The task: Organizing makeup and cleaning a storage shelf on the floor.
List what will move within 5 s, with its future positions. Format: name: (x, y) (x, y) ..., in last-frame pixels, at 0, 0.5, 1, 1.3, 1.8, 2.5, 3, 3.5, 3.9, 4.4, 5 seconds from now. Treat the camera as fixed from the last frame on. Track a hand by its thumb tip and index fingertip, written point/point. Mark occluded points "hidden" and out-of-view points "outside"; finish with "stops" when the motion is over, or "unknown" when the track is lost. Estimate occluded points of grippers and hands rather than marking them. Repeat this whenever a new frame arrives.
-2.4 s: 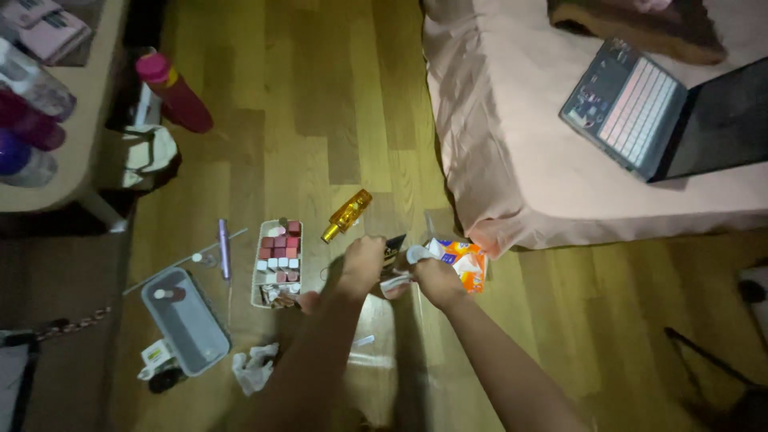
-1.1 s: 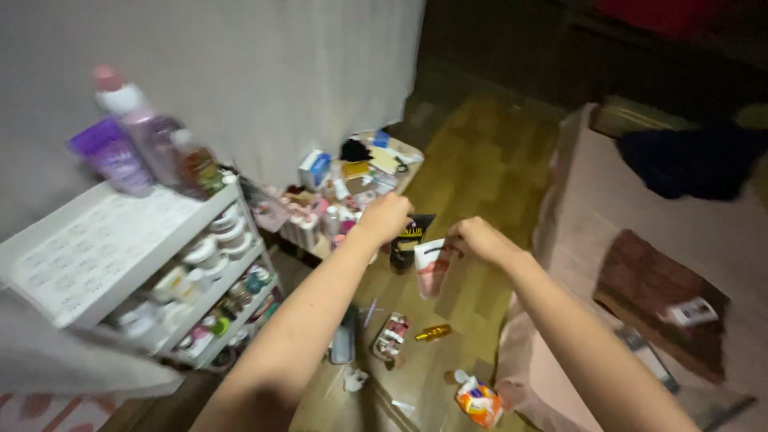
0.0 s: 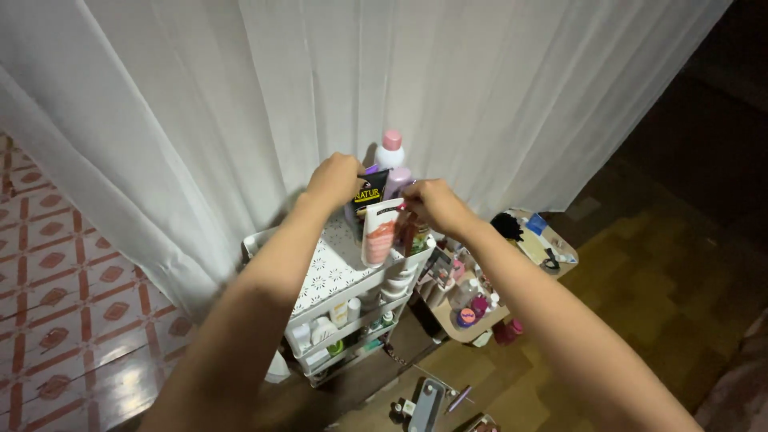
black Natur tube: (367, 198) (367, 192) (375, 187) (376, 186) (376, 186) (379, 186) (378, 188) (375, 191) (373, 191) (359, 191) (359, 191)
left hand: (362, 185)/(368, 175) (356, 186)/(360, 180) (358, 186)/(358, 183) (364, 191)/(358, 184) (359, 192)/(361, 186) (361, 186)/(363, 186) (359, 189)/(361, 186) (357, 188)/(358, 186) (356, 188)/(356, 181) (484, 215)/(498, 205) outside/(704, 430)
right hand: (407, 203)/(408, 202) (390, 198)/(384, 197) (390, 198)/(383, 199) (392, 198)/(385, 196) (378, 209)/(377, 201) (386, 203)/(376, 201) (388, 204)/(382, 203) (387, 204)/(384, 204) (386, 205)/(383, 178) (500, 226)/(496, 207) outside

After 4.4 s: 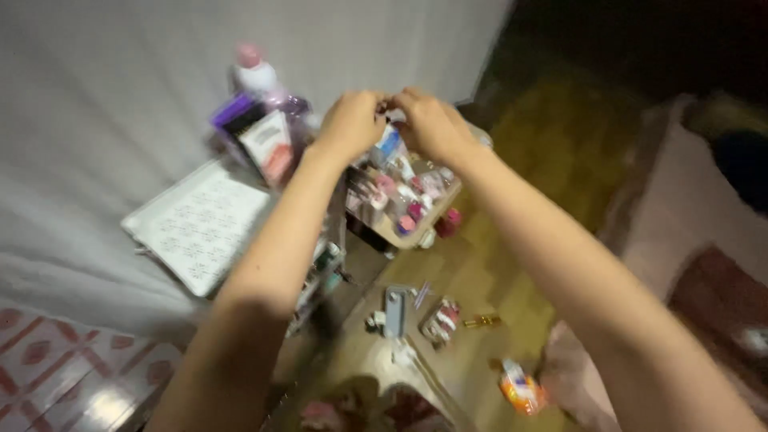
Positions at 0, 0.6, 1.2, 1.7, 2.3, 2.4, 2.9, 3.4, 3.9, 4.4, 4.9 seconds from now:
golden oil bottle: (482, 322) (482, 322) (482, 322) (482, 322) (482, 322) (483, 316) (481, 322) (501, 349) (552, 337) (531, 280) (393, 258)
amber bottle with white pump: (503, 365) (503, 365) (503, 365) (503, 365) (493, 360) (491, 361) (498, 362) (525, 361) (574, 359) (553, 297) (429, 246)
left hand: (381, 118)/(392, 102) (592, 254)/(607, 246) (569, 345)/(576, 340) (502, 346)/(505, 340) (468, 331)/(469, 311) (467, 332)/(469, 309) (467, 328)/(465, 316) (492, 357)/(481, 343) (541, 345)/(539, 326) (516, 285)/(509, 256) (380, 259)/(377, 221)
right hand: (399, 124)/(388, 104) (615, 265)/(616, 256) (603, 369)/(602, 360) (534, 371)/(536, 365) (498, 362)/(506, 360) (499, 362)/(505, 359) (503, 365)/(510, 359) (528, 361)/(541, 359) (576, 343)/(587, 340) (553, 277)/(564, 261) (433, 223)/(439, 196)

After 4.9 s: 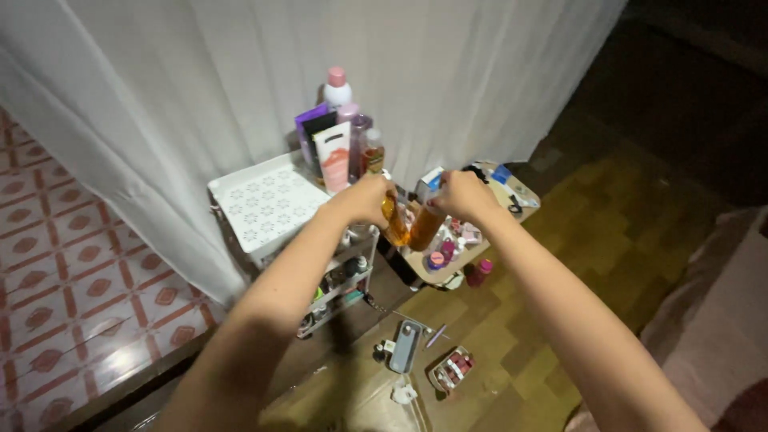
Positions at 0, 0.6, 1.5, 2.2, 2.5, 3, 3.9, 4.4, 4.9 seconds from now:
golden oil bottle: (394, 218) (306, 160) (309, 176) (315, 192) (315, 191) (311, 189) (311, 189) (311, 189) (314, 182)
amber bottle with white pump: (426, 224) (355, 174) (350, 172) (354, 173) (353, 174) (349, 171) (350, 173) stops
left hand: (386, 226)/(392, 198) (304, 177)/(325, 156) (315, 186)/(330, 173) (317, 201)/(334, 189) (323, 202)/(332, 177) (329, 169)/(323, 148) (317, 145)/(323, 143) (321, 146)/(320, 144) (322, 202)/(314, 193)
right hand: (433, 205)/(444, 189) (363, 150)/(373, 136) (345, 152)/(351, 133) (358, 154)/(344, 142) (360, 152)/(349, 145) (357, 142)/(343, 143) (345, 154)/(324, 151) (349, 168)/(343, 165) (351, 155)/(335, 151)

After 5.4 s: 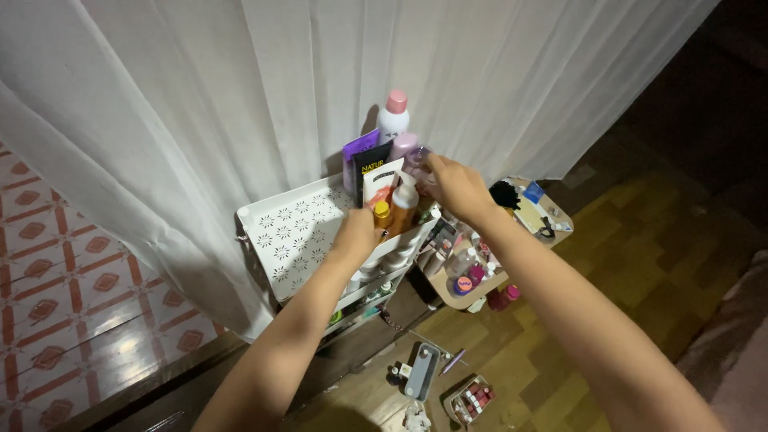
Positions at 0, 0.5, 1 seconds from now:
left hand: (381, 231)/(374, 220) (387, 225)/(375, 207) (379, 228)/(367, 206)
right hand: (426, 186)/(427, 164) (440, 194)/(441, 167) (436, 180)/(438, 157)

